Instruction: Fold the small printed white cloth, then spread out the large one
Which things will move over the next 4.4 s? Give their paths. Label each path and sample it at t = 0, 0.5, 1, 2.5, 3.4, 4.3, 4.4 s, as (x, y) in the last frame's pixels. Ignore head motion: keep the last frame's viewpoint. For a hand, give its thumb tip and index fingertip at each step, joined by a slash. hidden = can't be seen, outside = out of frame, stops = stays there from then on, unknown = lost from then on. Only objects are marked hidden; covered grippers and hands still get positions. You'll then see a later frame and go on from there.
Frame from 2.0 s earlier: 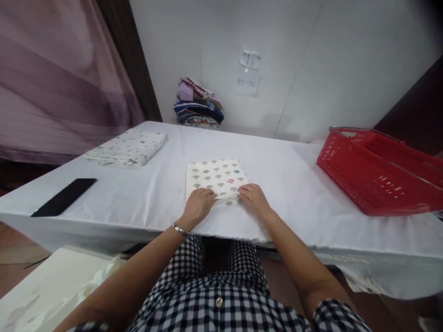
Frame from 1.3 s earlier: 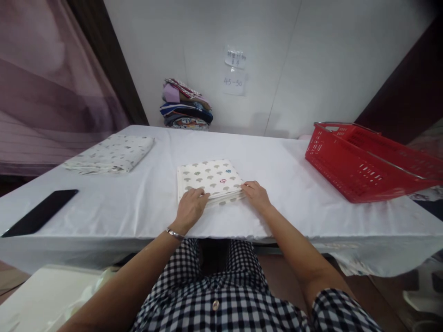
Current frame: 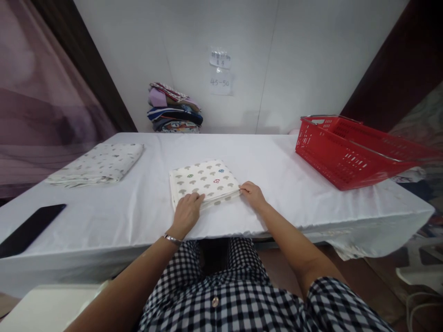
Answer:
left hand: (198, 202)/(205, 197) (200, 205)/(204, 198) (205, 197)/(208, 195) (176, 207)/(180, 205) (179, 179)/(174, 184) (173, 175)/(170, 176) unknown
right hand: (242, 189)/(237, 189) (230, 195)/(224, 193) (225, 194)/(222, 193) (209, 209)/(203, 198) (210, 209)/(201, 202) stops

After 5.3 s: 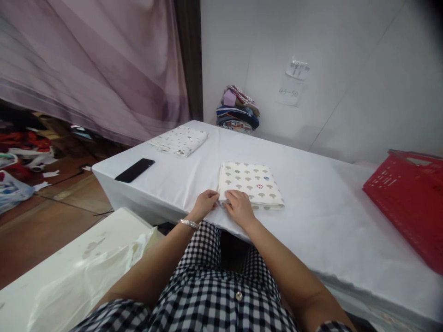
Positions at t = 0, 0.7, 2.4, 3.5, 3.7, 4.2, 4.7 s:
right hand: (225, 203)/(223, 196) (233, 191)/(229, 193) (266, 178)/(270, 175) (256, 187)/(257, 180) (270, 200)/(268, 194) (263, 209)/(263, 203) (250, 208)/(247, 203)

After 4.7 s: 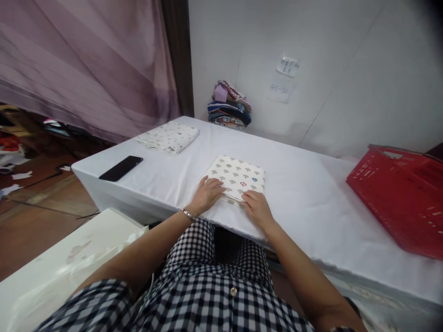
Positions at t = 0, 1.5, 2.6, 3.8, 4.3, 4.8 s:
left hand: (223, 194)/(226, 191) (235, 197)/(238, 191) (249, 199)/(252, 197) (261, 205)/(260, 206) (258, 206)/(256, 207) (237, 196)/(241, 193)
right hand: (242, 202)/(240, 198) (252, 201)/(249, 197) (262, 207)/(259, 203) (262, 205)/(260, 205) (258, 211)/(257, 206) (256, 208)/(257, 204)

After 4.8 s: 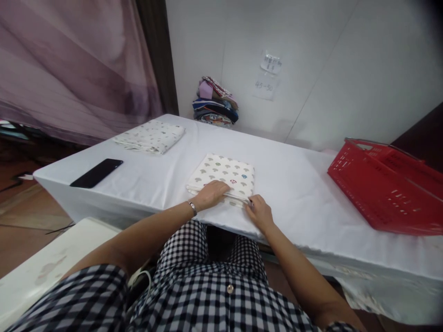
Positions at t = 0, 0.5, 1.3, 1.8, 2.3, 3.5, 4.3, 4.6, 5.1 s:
left hand: (227, 194)/(230, 191) (225, 192)/(228, 192) (242, 200)/(240, 202) (243, 200)/(244, 202) (244, 200)/(244, 204) (233, 196)/(234, 193) (235, 200)/(235, 202) (236, 197)/(236, 200) (237, 201)/(238, 204)
right hand: (246, 205)/(247, 201) (243, 198)/(240, 193) (248, 202)/(248, 193) (250, 202)/(247, 193) (250, 202)/(246, 196) (246, 201)/(245, 196) (247, 202)/(241, 192) stops

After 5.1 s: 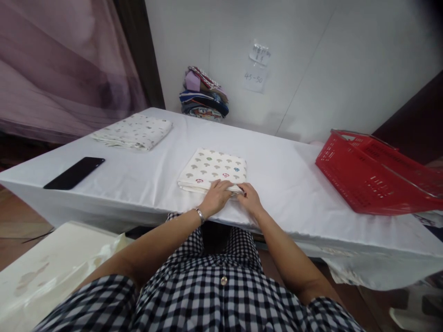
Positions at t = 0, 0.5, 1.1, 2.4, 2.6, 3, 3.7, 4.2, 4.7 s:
left hand: (230, 195)/(231, 197) (209, 189)/(212, 183) (217, 189)/(219, 182) (210, 185)/(218, 182) (208, 186)/(217, 181) (186, 184)/(195, 175) (201, 187)/(210, 182) stops
right hand: (239, 195)/(234, 187) (236, 193)/(234, 185) (235, 192)/(231, 180) (237, 195)/(230, 187) (234, 198)/(226, 186) (232, 202)/(223, 189) (216, 204)/(215, 188) (206, 176)/(205, 168) (201, 166)/(202, 157)

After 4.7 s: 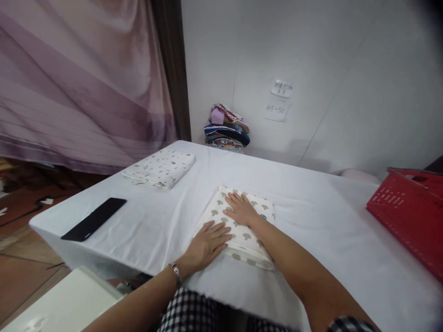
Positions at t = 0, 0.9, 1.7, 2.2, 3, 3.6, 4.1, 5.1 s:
small white cloth with tree print: (238, 224) (239, 224) (245, 216) (246, 216) (243, 215) stops
left hand: (223, 245)/(233, 236) (210, 217)/(210, 208) (224, 202)/(219, 206) (217, 201)/(218, 208) stops
right hand: (224, 211)/(225, 197) (265, 234)/(274, 220) (236, 233)/(238, 219) (234, 216)/(233, 204) (229, 197)/(229, 189) (291, 217)/(288, 216) (289, 241)/(286, 234) (285, 235)/(279, 227)

